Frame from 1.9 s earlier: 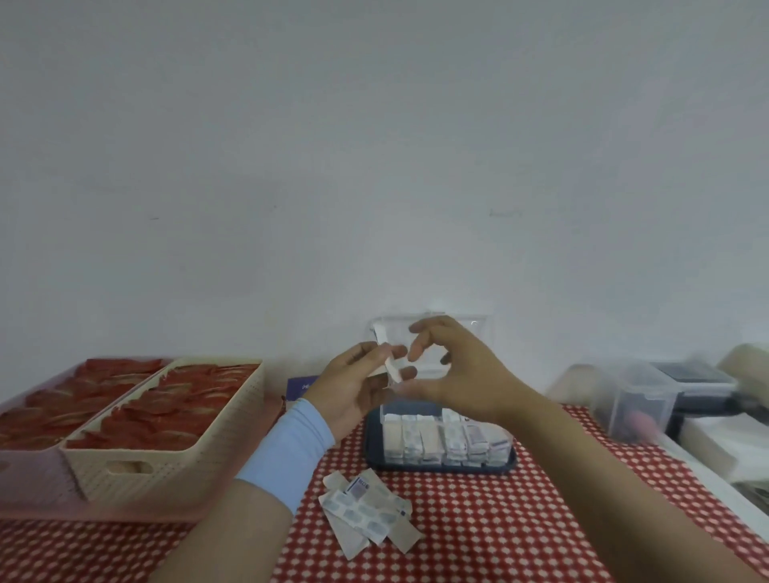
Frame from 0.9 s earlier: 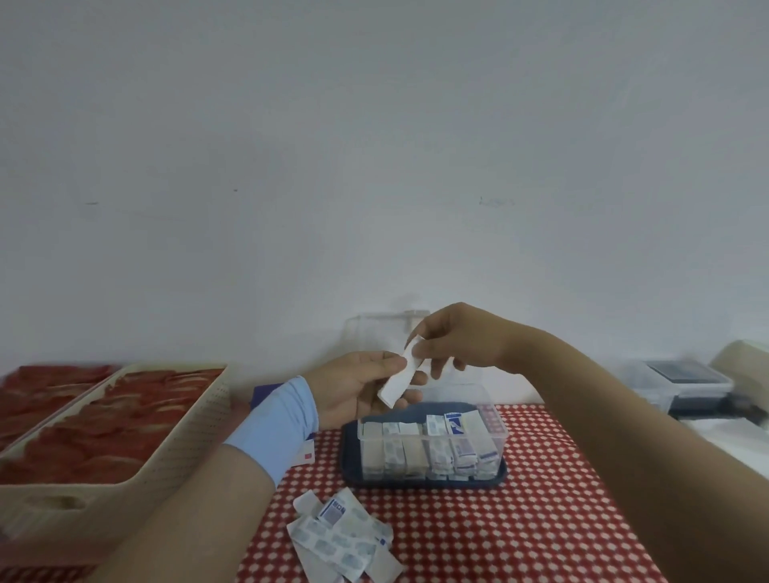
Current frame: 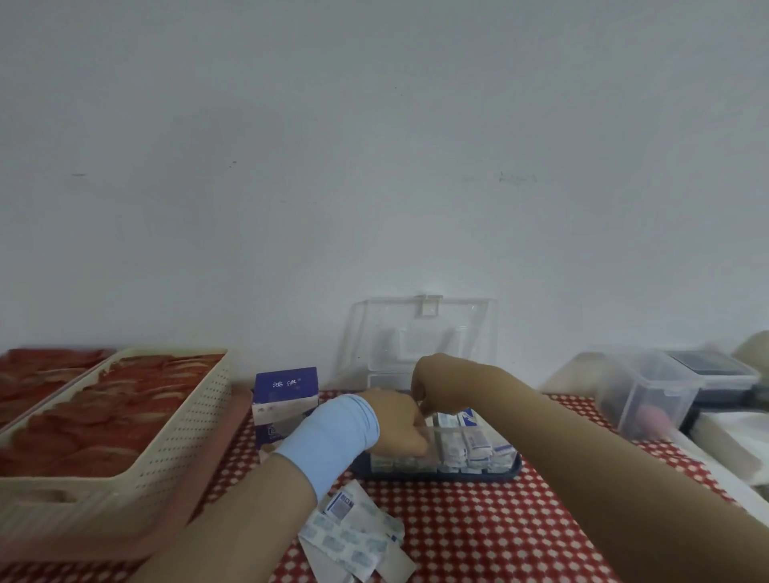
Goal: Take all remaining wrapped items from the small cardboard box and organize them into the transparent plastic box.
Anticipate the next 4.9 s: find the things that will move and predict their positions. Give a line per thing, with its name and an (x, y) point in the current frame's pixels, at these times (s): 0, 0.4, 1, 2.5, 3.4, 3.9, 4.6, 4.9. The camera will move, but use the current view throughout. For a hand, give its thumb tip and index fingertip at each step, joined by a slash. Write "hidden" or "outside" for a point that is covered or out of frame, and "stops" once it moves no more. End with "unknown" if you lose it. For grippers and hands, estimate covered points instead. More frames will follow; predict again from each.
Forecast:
bunch of blue-patterned wrapped bandages: (347, 540) (347, 540) (351, 535) (353, 461) (335, 469) (325, 453) (333, 463) (335, 465)
bunch of white and blue wrapped bandages: (324, 563) (324, 563) (324, 563) (320, 520) (326, 535) stops
left hand: (427, 442)/(410, 452) (426, 438)/(419, 439) (332, 541)/(340, 483) (320, 524)/(325, 507) (342, 462)/(355, 444) (330, 452)/(337, 426) (339, 446)/(355, 437) (342, 457)/(360, 449)
right hand: (422, 409)/(429, 409) (428, 395)/(425, 410) (355, 543)/(357, 495) (353, 469)/(357, 460) (329, 488)/(311, 483) (334, 469)/(319, 484) (304, 534)/(318, 443) (306, 533)/(316, 422)

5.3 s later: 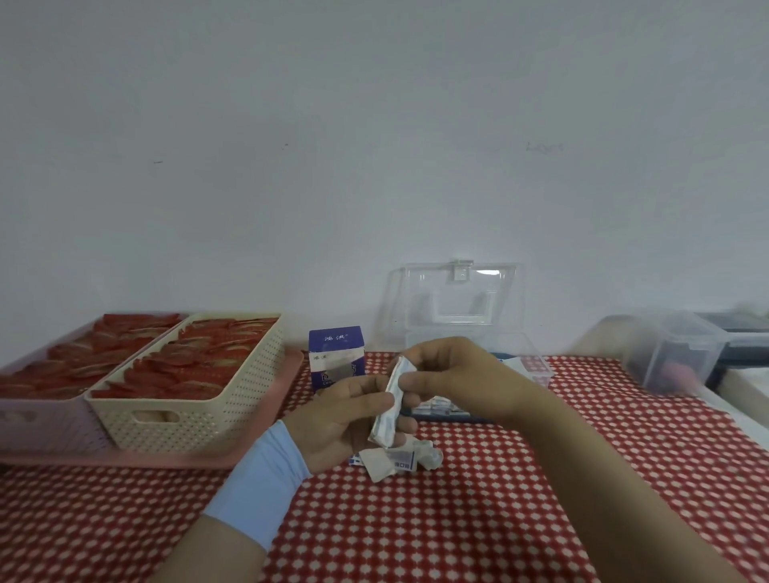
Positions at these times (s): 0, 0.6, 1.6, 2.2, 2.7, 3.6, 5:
bunch of blue-patterned wrapped bandages: (392, 402) (429, 351) hidden hidden hidden hidden hidden
bunch of white and blue wrapped bandages: (381, 462) (381, 462) (381, 462) (379, 455) (372, 456) (373, 377) (383, 385)
left hand: (401, 394)/(411, 389) (407, 332)/(414, 337) (420, 369)/(423, 371) (362, 442)/(385, 409) (368, 455)/(368, 427) (369, 378)/(366, 356) (387, 373)/(399, 367)
right hand: (400, 374)/(391, 378) (435, 337)/(435, 341) (428, 360)/(429, 361) (398, 447)/(404, 427) (373, 456)/(382, 445) (373, 390)/(362, 395) (386, 361)/(377, 324)

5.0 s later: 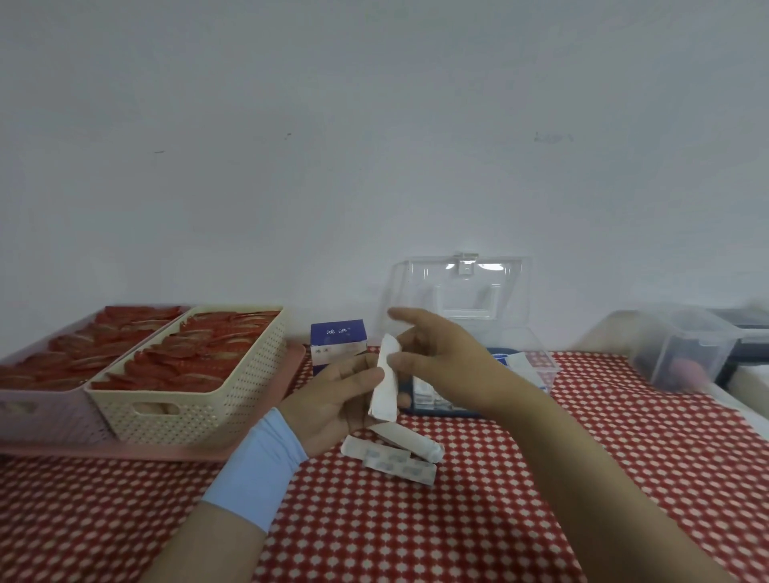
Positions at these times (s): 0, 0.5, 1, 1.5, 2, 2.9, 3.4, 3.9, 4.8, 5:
bunch of white and blue wrapped bandages: (386, 379) (460, 318) hidden hidden hidden hidden hidden hidden hidden hidden
bunch of white wrapped bandages: (395, 457) (395, 457) (395, 457) (395, 457) (395, 457) (402, 415) (396, 420) (381, 408) (392, 440) (392, 438)
left hand: (390, 367)/(403, 361) (417, 336)/(419, 341) (432, 371)/(418, 376) (440, 379)/(424, 387) (389, 418)/(403, 396) (389, 460)/(379, 441) (353, 419)/(368, 407) (358, 380)/(377, 375) (377, 434)/(396, 416) (378, 432)/(394, 415)
right hand: (389, 354)/(380, 317) (462, 299)/(463, 306) (440, 357)/(443, 360) (441, 360)/(446, 362) (408, 424)/(409, 411) (420, 413)/(412, 406) (407, 419)/(397, 412) (392, 402)/(386, 400) (430, 447)/(414, 427) (424, 440)/(407, 427)

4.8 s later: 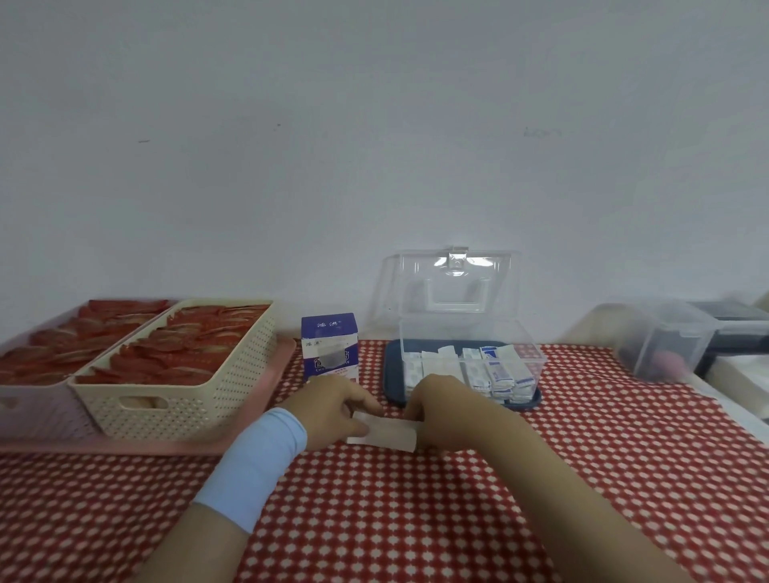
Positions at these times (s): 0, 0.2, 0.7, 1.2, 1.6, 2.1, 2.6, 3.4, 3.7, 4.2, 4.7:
bunch of white wrapped bandages: (383, 432) (383, 429) (373, 373) (363, 362) (376, 377) (388, 389) (466, 315) hidden hidden hidden hidden
left hand: (368, 425)/(387, 408) (370, 423)/(385, 406) (367, 365)/(373, 349) (363, 340)/(379, 341) (375, 352)/(396, 351) (394, 374)/(410, 369) (436, 315)/(435, 319) (459, 373)/(445, 384) (460, 374)/(444, 385) (409, 281)/(414, 279) (417, 285)/(399, 248)
right hand: (420, 438)/(405, 419) (415, 431)/(398, 419) (383, 384)/(375, 392) (356, 418)/(380, 379) (360, 418)/(382, 393) (400, 363)/(387, 356) (477, 291)/(473, 297) (457, 335)/(456, 342) (461, 340)/(453, 355) (521, 275)/(506, 281) (524, 277)/(517, 258)

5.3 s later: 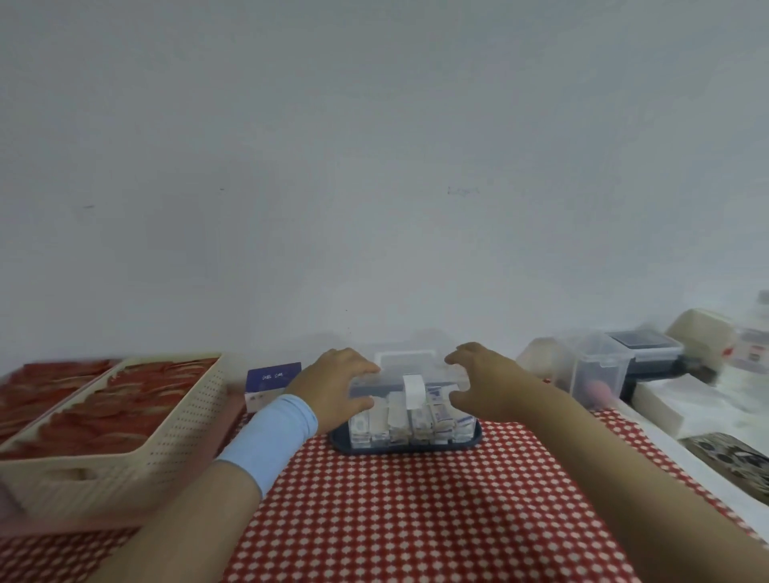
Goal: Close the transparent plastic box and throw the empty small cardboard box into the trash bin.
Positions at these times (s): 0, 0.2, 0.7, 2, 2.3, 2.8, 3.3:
small blue and white cardboard box: (273, 389) (273, 389) (273, 389) (295, 351) (441, 322) outside outside
left hand: (376, 395)/(380, 363) (388, 398)/(390, 368) (393, 401)/(390, 372) (267, 319)/(271, 309) (415, 288)/(409, 263) outside outside
right hand: (449, 393)/(443, 353) (421, 398)/(407, 361) (403, 405)/(400, 366) (320, 347)/(310, 333) (487, 309)/(470, 278) outside outside

